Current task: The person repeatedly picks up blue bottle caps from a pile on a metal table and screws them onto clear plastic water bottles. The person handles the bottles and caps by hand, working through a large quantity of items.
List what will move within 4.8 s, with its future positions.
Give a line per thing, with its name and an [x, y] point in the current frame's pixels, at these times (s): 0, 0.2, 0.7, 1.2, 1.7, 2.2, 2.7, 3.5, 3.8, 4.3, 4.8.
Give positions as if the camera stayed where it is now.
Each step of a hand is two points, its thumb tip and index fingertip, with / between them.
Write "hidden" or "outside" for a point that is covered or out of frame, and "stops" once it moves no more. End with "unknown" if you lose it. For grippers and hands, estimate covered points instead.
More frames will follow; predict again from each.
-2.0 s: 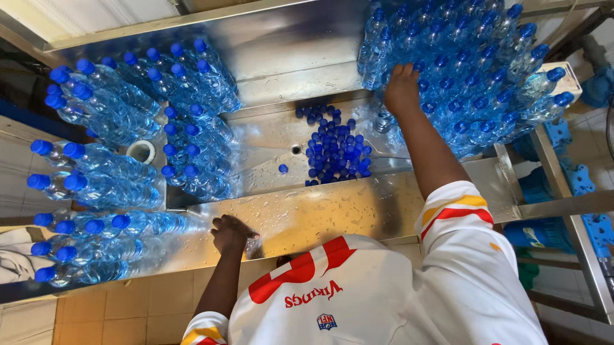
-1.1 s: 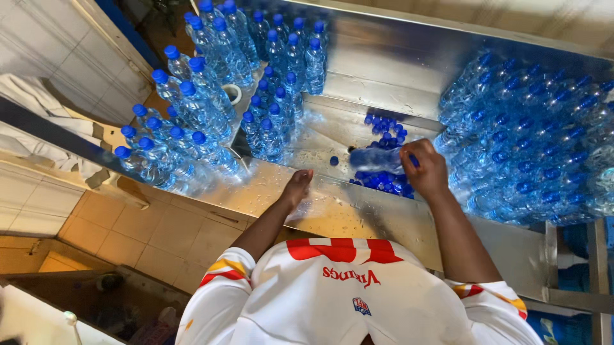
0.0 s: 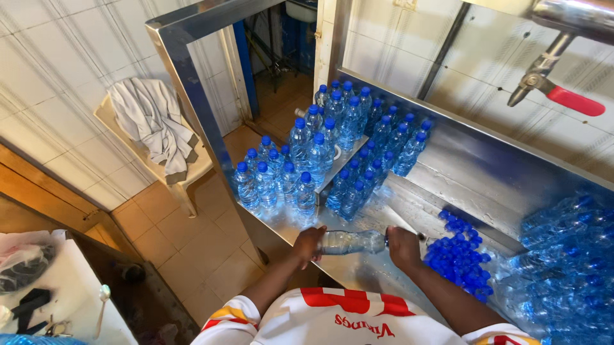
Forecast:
clear plastic water bottle: [351, 242] [319, 240] [290, 227] [281, 206] stops
clear plastic water bottle: hidden hidden hidden hidden hidden hidden outside [421, 263] [372, 249] [325, 243] [297, 240]
blue bottle cap: [387, 241] [355, 233] [321, 217] [278, 187] [273, 187] stops
blue bottle cap: hidden hidden hidden hidden hidden [529, 309] hidden hidden [417, 250] [355, 238] [328, 237]
left hand: [331, 226]/[327, 237] [304, 226]/[303, 239] [286, 249]/[274, 223] [289, 221]/[271, 204] [286, 226]/[275, 225] [357, 250]/[355, 246] [369, 255]/[368, 253] [383, 232]/[398, 246] [346, 226]/[352, 226] [304, 230]/[302, 235] [282, 242]/[274, 233]
right hand: [382, 228]/[381, 238] [349, 238]/[353, 232] [324, 220]/[327, 234] [300, 225]/[309, 227] [486, 299]/[491, 303] [501, 296]/[506, 301] outside [482, 263]/[467, 257] [418, 235]/[400, 236] [355, 223]/[353, 229] [329, 229]/[334, 247]

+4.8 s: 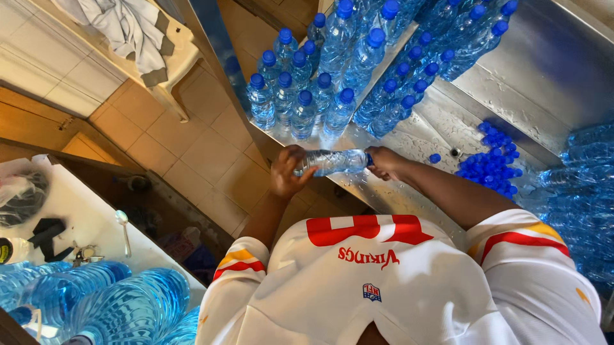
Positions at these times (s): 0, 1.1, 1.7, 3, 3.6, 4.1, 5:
clear plastic water bottle: [332, 162] [289, 132] stops
clear plastic water bottle: hidden hidden hidden [477, 194] [406, 186] [364, 176] [336, 143]
blue bottle cap: [368, 159] [287, 113] stops
blue bottle cap: hidden hidden [566, 210] hidden [464, 189] [419, 175] [342, 125]
left hand: [318, 166]/[307, 156] [297, 142]/[268, 143] [385, 165]/[375, 156] [420, 161]/[425, 177] [372, 165]/[367, 173] [329, 156]/[325, 163] [342, 156]/[318, 135]
right hand: [363, 145]/[370, 166] [493, 201]/[498, 203] [518, 200]/[523, 190] [510, 183]/[504, 175] [436, 167]/[428, 165] [405, 156]/[404, 173] [367, 179]/[372, 172]

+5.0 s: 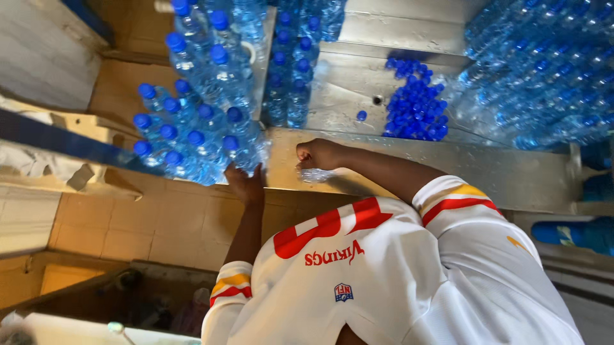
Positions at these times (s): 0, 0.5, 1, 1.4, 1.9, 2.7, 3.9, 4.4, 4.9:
clear plastic water bottle: hidden hidden hidden [556, 135] [463, 130] [341, 149] [229, 179] stops
blue bottle cap: hidden hidden [495, 113] hidden hidden [383, 127] [212, 168] [207, 171] [207, 171]
left hand: [266, 161]/[231, 156] [264, 167]/[237, 166] [317, 153]/[310, 142] [351, 135]/[348, 122] [363, 125]/[361, 127] [303, 148]/[306, 150] [247, 170]/[215, 173] [249, 175]/[210, 188] [326, 144]/[309, 136]
right hand: [292, 172]/[294, 163] [443, 112]/[452, 108] [476, 109]/[481, 109] [570, 107]/[583, 107] [482, 130]/[485, 134] [366, 112]/[362, 118] [235, 186]/[254, 173] [366, 162]/[373, 144] [438, 132]/[440, 121]

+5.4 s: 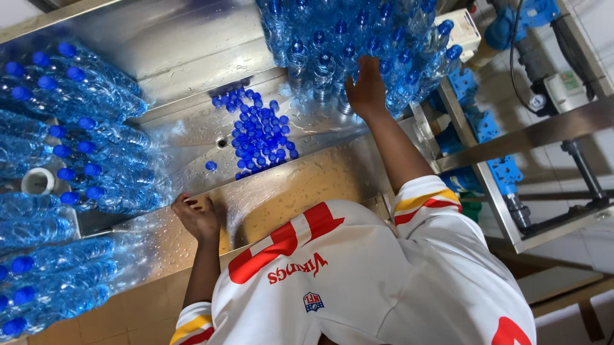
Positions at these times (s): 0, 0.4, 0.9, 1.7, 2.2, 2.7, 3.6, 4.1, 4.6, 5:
clear plastic water bottle: [351, 94] [344, 103] [342, 118] [177, 216] [162, 209] [162, 223] [174, 217] [163, 223] [130, 234] [107, 240]
blue bottle cap: hidden hidden hidden hidden hidden [166, 200] [198, 193] [194, 192] [125, 218] [58, 244]
left hand: [206, 195]/[186, 192] [202, 207]/[179, 203] [187, 225]/[163, 226] [144, 222]/[154, 221] [127, 225]/[127, 229] [136, 230]/[147, 226] [134, 228]/[139, 227] [127, 249]/[123, 246] [172, 252]/[170, 241] [168, 245]/[148, 226]
right hand: [350, 89]/[356, 80] [341, 79]/[351, 68] [342, 90]/[348, 77] [185, 180]/[168, 185] [167, 174]/[173, 183] [159, 199]/[180, 188] [187, 180]/[188, 184] [187, 184]/[205, 194] [104, 237]/[110, 220] [82, 219]/[90, 208]

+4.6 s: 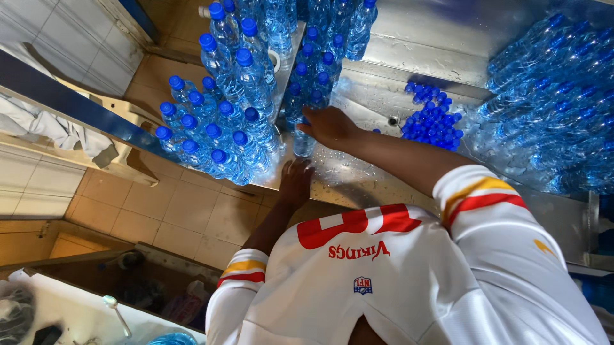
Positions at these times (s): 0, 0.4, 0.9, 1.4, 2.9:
clear plastic water bottle: [304, 141] [285, 134] stops
clear plastic water bottle: hidden hidden hidden [534, 125] [361, 162]
blue bottle cap: [328, 125] [281, 111] stops
blue bottle cap: [376, 131] [383, 136] [392, 141] hidden [401, 154]
left hand: [314, 176]/[317, 167] [306, 169]/[305, 145] [339, 161]/[339, 151] [388, 161]/[390, 150] [333, 153]/[334, 158]
right hand: [299, 129]/[306, 119] [301, 104]/[306, 100] [383, 139]/[379, 136] [560, 101]/[565, 92] [401, 133]/[392, 138]

